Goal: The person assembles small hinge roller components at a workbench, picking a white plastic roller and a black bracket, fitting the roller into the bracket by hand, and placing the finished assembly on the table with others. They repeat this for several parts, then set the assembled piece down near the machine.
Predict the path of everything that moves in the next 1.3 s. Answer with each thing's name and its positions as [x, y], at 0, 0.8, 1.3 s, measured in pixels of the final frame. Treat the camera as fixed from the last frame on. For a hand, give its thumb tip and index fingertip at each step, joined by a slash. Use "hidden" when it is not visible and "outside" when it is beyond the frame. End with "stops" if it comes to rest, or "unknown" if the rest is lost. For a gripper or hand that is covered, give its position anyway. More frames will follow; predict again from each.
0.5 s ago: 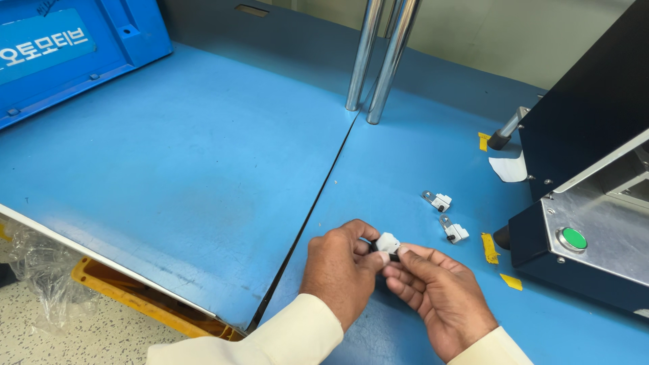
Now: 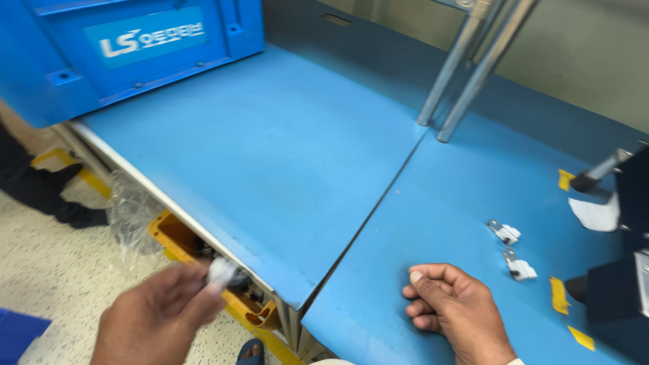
left hand: [216, 295]/[214, 273] [287, 264]/[285, 250] [346, 341]/[348, 337]
right hand: [415, 270]/[409, 278] outside unknown

